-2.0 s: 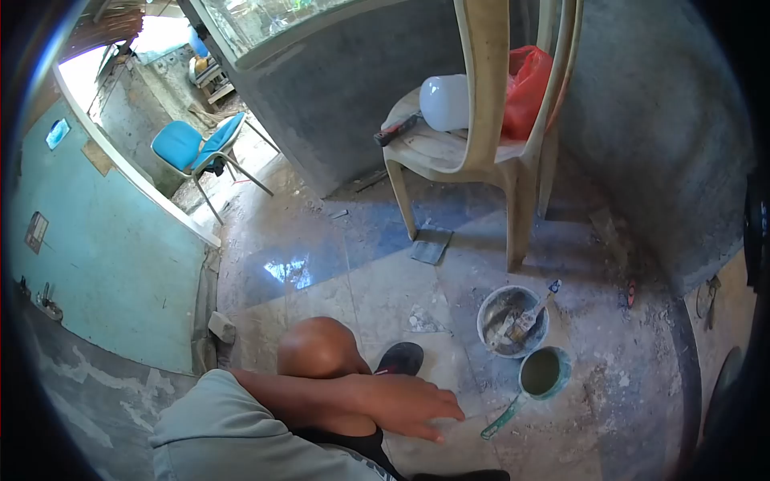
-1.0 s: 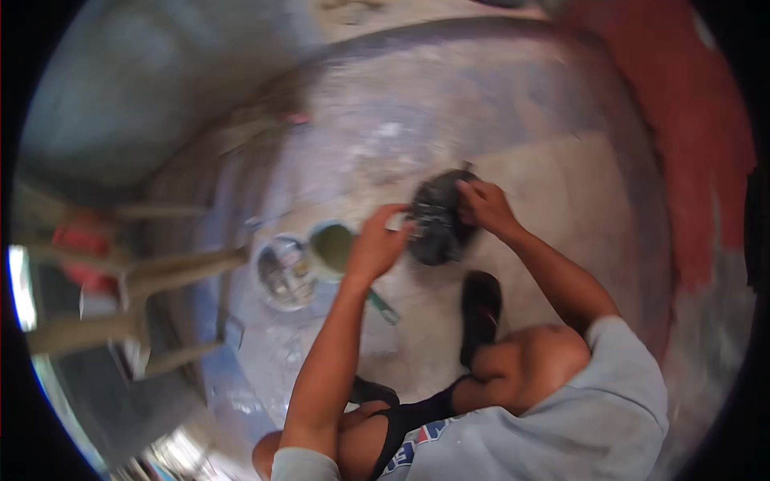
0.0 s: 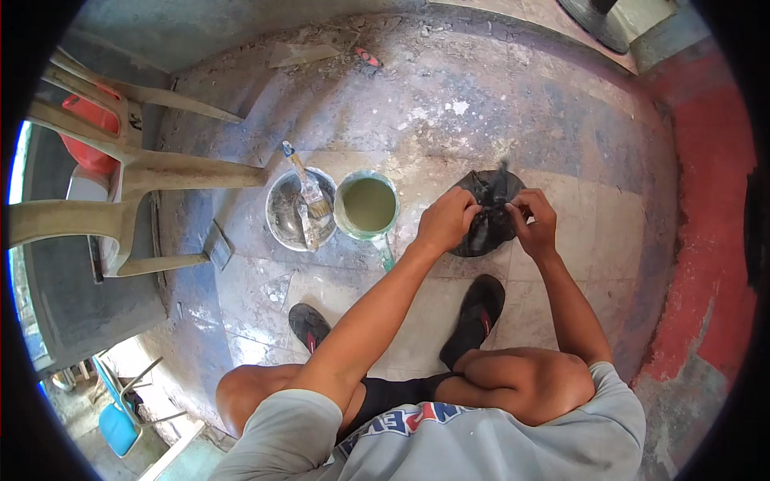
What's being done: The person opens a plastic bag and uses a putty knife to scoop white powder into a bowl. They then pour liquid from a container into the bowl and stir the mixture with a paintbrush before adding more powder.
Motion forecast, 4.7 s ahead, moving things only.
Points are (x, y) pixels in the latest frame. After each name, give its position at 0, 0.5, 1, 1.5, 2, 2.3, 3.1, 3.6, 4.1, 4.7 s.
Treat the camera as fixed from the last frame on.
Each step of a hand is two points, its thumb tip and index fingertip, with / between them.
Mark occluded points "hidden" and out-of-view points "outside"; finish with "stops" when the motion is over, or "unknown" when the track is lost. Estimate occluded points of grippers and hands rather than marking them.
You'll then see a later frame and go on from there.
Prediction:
left hand: (476, 209)/(470, 207) (482, 211)/(484, 198) (473, 203)/(471, 198) (481, 200)/(478, 181) (468, 188)/(465, 183) (479, 185)/(472, 181) (452, 234)/(447, 210) (438, 201)/(436, 186) (444, 188)/(439, 181) (476, 216)/(481, 214)
right hand: (506, 212)/(509, 204) (495, 216)/(498, 204) (494, 220)/(499, 214) (507, 231)/(517, 206) (539, 216)/(541, 210) (545, 231)/(542, 205) (531, 222)/(534, 212) (553, 187)/(545, 185) (560, 182)/(561, 182) (495, 224)/(498, 218)

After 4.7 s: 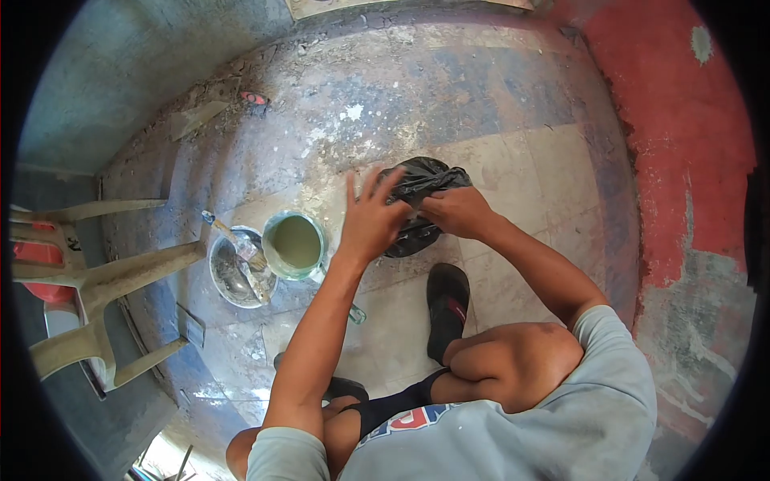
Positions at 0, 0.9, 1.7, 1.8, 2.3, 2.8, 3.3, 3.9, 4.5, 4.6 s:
black plastic bag of powder: (419, 202) (411, 210) (300, 306) stops
metal putty knife: (253, 280) (253, 280) (250, 273) (245, 273) (214, 359) (223, 353) (215, 355) (230, 368) stops
left hand: (399, 217)/(404, 212) (391, 246)/(388, 207) (262, 282)/(241, 275) (255, 284)/(234, 276) (224, 373)/(220, 352) (232, 370)/(227, 345) (218, 362)/(224, 358) (231, 370)/(228, 355) (238, 373)/(230, 355) (237, 375)/(229, 357)
right hand: (423, 215)/(425, 208) (439, 228)/(416, 192) (255, 265)/(243, 250) (218, 246)/(208, 229) (219, 349)/(200, 322) (210, 278)/(207, 277) (240, 255)/(230, 255) (241, 326)/(214, 335) (229, 320)/(203, 325) (231, 335)/(208, 342)

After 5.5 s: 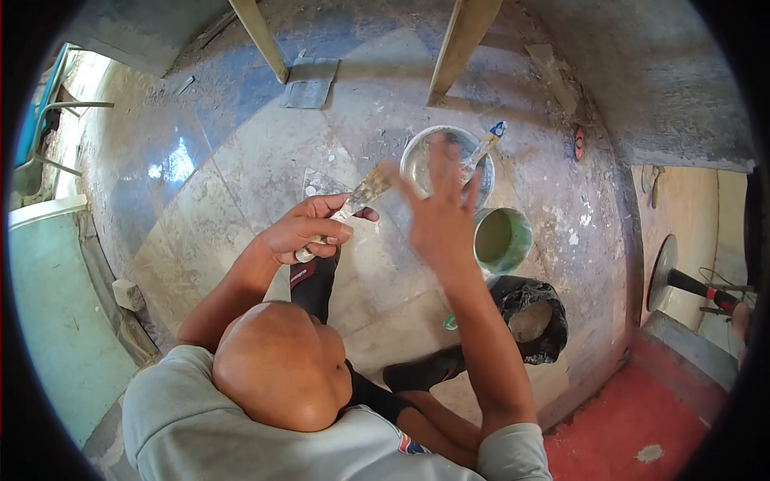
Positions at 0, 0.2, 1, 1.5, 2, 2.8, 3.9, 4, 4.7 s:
metal putty knife: (350, 207) (345, 216) (345, 218) (329, 173) (331, 174) hidden hidden hidden hidden
paintbrush with blue-tipped handle: (479, 153) (479, 153) (479, 153) (479, 153) (491, 168) (472, 180) (516, 170) (508, 170) (493, 173)
plaster-stained metal bowl: (446, 173) (446, 173) (446, 173) (446, 173) (446, 173) (420, 120) (315, 162) (314, 164) (369, 156)
left hand: (347, 229)/(370, 209) (347, 209)/(365, 196) (354, 234)/(369, 203) (328, 198)/(332, 182) (326, 189)/(331, 172) (375, 146)/(370, 97) (353, 170)/(391, 200) (350, 169)/(392, 202) (363, 171)/(379, 162)
right hand: (428, 201)/(396, 162) (451, 201)/(454, 146) (388, 233)/(362, 198) (474, 159)/(473, 152) (504, 185)/(517, 178) (486, 215)/(481, 188) (527, 205)/(517, 175) (516, 206)/(507, 175) (494, 208)/(489, 179)

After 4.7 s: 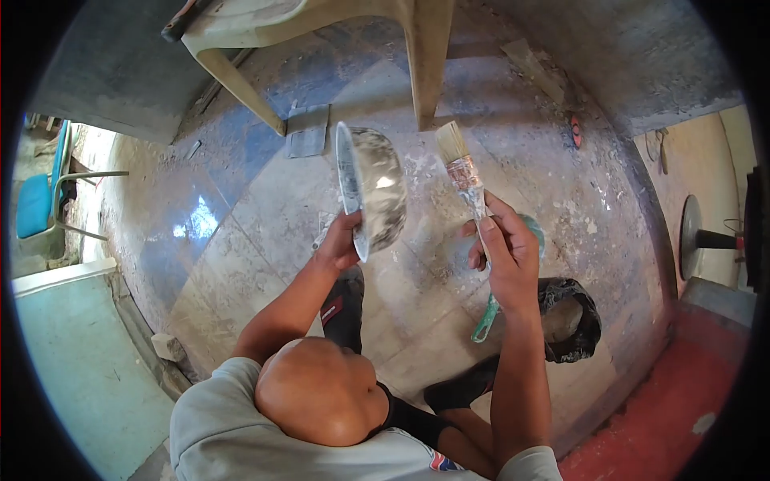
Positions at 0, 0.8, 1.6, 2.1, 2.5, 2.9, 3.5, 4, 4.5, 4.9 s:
paintbrush with blue-tipped handle: (470, 188) (453, 194) (423, 231) (414, 230) (430, 224) (409, 221) (422, 207) (423, 210) (406, 230) (440, 225)
plaster-stained metal bowl: (371, 191) (420, 197) (411, 192) (418, 190) (414, 198) (415, 188) (409, 187) (405, 188) (409, 206) (397, 180)
left hand: (366, 207)/(381, 195) (379, 196)/(376, 165) (369, 193)/(365, 160) (377, 192)/(372, 158) (380, 201)/(374, 166) (378, 197)/(370, 162) (372, 199)/(360, 165) (370, 197)/(358, 165) (375, 199)/(374, 172) (345, 180)/(343, 169)
right hand: (486, 219)/(477, 192) (457, 216)/(457, 197) (443, 249)/(433, 227) (434, 250)/(423, 232) (442, 245)/(437, 230) (417, 244)/(416, 225) (429, 233)/(430, 218) (434, 231)/(431, 222) (423, 248)/(417, 235) (456, 255)/(456, 232)

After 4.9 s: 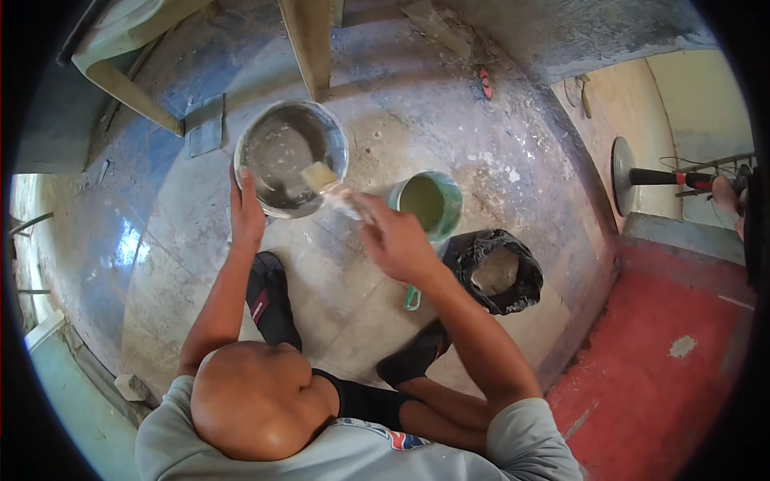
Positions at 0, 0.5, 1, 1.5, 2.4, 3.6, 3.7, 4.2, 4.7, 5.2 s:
paintbrush with blue-tipped handle: (340, 197) (436, 244) (429, 231) (426, 234) (453, 214) (456, 204) stops
plaster-stained metal bowl: (291, 159) (312, 178) (319, 188) (323, 194) (353, 221) (365, 233) stops
green plastic water dipper: (427, 206) (427, 206) (427, 206) (427, 207) (437, 187) (436, 177) stops
left hand: (240, 170)/(239, 159) (259, 185)/(261, 174) (269, 191)/(266, 180) (275, 194)/(274, 182) (306, 205)/(314, 192) (329, 210)/(333, 196) stops
right hand: (364, 225)/(360, 201) (440, 264)/(433, 270) (442, 237)/(430, 243) (397, 253)/(414, 236) (449, 220)/(459, 204) (443, 223)/(465, 194) stops

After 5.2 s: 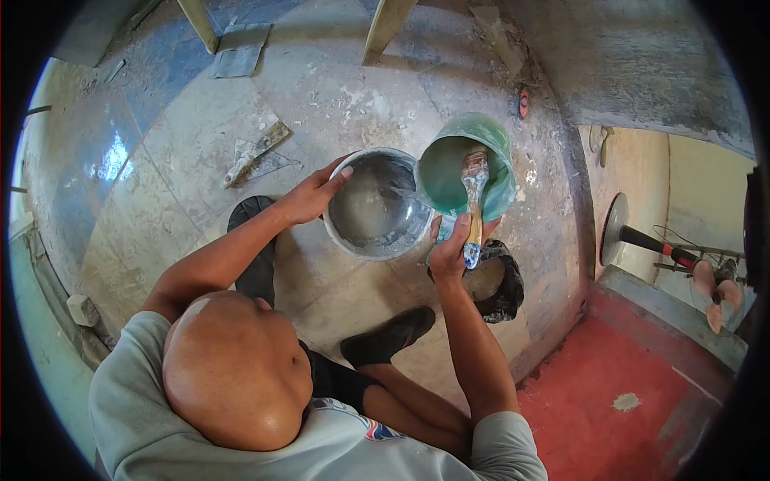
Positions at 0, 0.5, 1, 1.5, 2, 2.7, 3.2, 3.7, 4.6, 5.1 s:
metal putty knife: (256, 153) (256, 153) (256, 153) (256, 153) (256, 153) (256, 153) (256, 150) (419, 201) (467, 345) (496, 321)
paintbrush with blue-tipped handle: (474, 202) (474, 202) (472, 197) (456, 202) (449, 206) stops
plaster-stained metal bowl: (378, 203) (376, 200) (371, 194) (349, 163) (342, 159) (341, 166) (342, 166) (342, 166) (344, 167) (321, 115)
green plastic water dipper: (466, 171) (466, 171) (470, 167) (453, 176) (443, 182) stops
left hand: (351, 170)/(356, 159) (349, 169)/(352, 156) (341, 165)/(346, 154) (309, 147)/(315, 135) (296, 139)/(300, 136) (301, 154)/(302, 149) (247, 165)/(242, 150) (403, 225)/(410, 220) (319, 172)/(307, 153) (278, 133)/(278, 113)
right hand: (461, 215)/(491, 198) (459, 213)/(487, 192) (479, 202)/(458, 190) (467, 204)/(440, 201) (456, 207)/(441, 204) (426, 315)/(435, 282) (414, 326)/(413, 305) (471, 291)/(484, 250) (460, 359)/(469, 349) (492, 338)/(499, 323)

